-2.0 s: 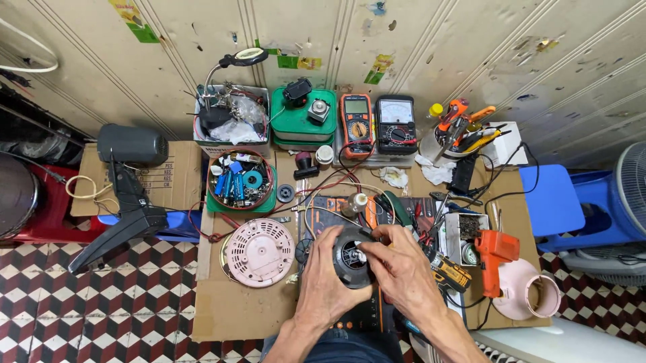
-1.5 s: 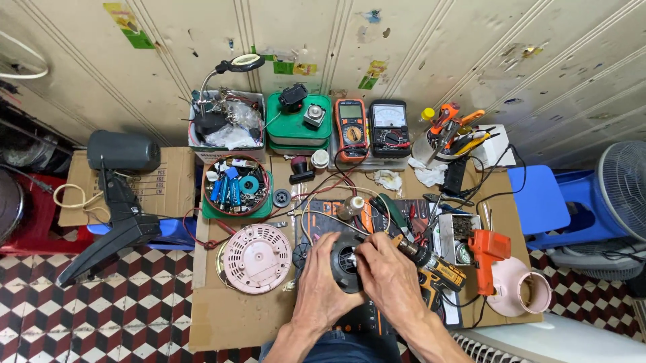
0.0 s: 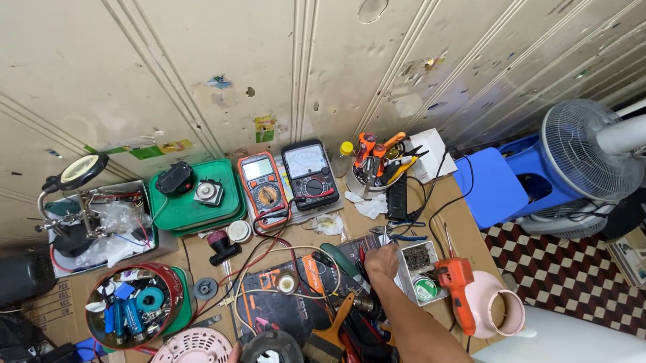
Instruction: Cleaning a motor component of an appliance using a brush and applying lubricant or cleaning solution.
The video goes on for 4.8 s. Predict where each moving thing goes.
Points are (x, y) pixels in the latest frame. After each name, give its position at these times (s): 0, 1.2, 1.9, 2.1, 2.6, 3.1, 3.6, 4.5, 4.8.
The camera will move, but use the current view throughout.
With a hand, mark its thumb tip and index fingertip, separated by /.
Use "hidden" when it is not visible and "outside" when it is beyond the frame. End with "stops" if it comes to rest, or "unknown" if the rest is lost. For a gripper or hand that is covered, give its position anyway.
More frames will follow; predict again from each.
long metal tweezers: hidden (412, 259) outside outside outside outside outside outside outside
right hand: (374, 251)/(392, 250) (381, 257)/(379, 258) outside outside outside outside outside outside outside

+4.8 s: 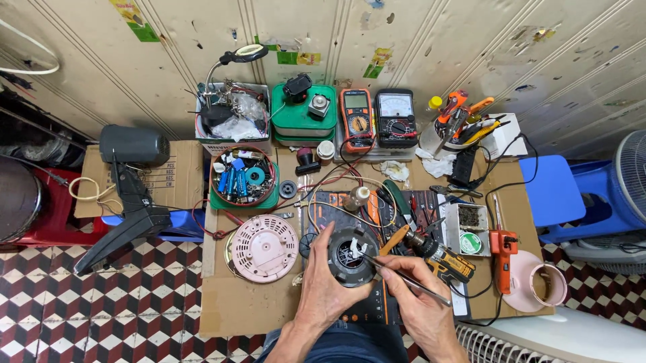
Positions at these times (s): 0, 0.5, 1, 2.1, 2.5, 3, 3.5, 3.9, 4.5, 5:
round black motor housing: (352, 257) (355, 258) (357, 259) (362, 268) (366, 273) stops
long metal tweezers: (409, 279) (406, 283) (406, 288) (420, 294) (410, 300) (422, 301) (431, 299) (419, 313) (422, 296) (404, 311)
small white tissue wad: (357, 249) (359, 252) (354, 259) (365, 266) (361, 271) (368, 267) (372, 268) (376, 268) (370, 265) (363, 269)
left hand: (372, 281)/(328, 221) (371, 280)/(330, 223) (370, 287)/(335, 221) (377, 302)/(343, 228) (375, 306)/(352, 234) (383, 299)/(347, 233) (380, 299)/(350, 235) (380, 299)/(353, 236) (381, 299)/(347, 234) (381, 301)/(348, 233)
right hand: (385, 276)/(384, 269) (383, 275)/(381, 270) (385, 277)/(384, 275) (399, 285)/(398, 282) (389, 296)/(387, 291) (403, 289)/(402, 287) (417, 286)/(419, 284) (397, 299)/(402, 292) (399, 288)/(401, 281) (382, 294)/(389, 291)

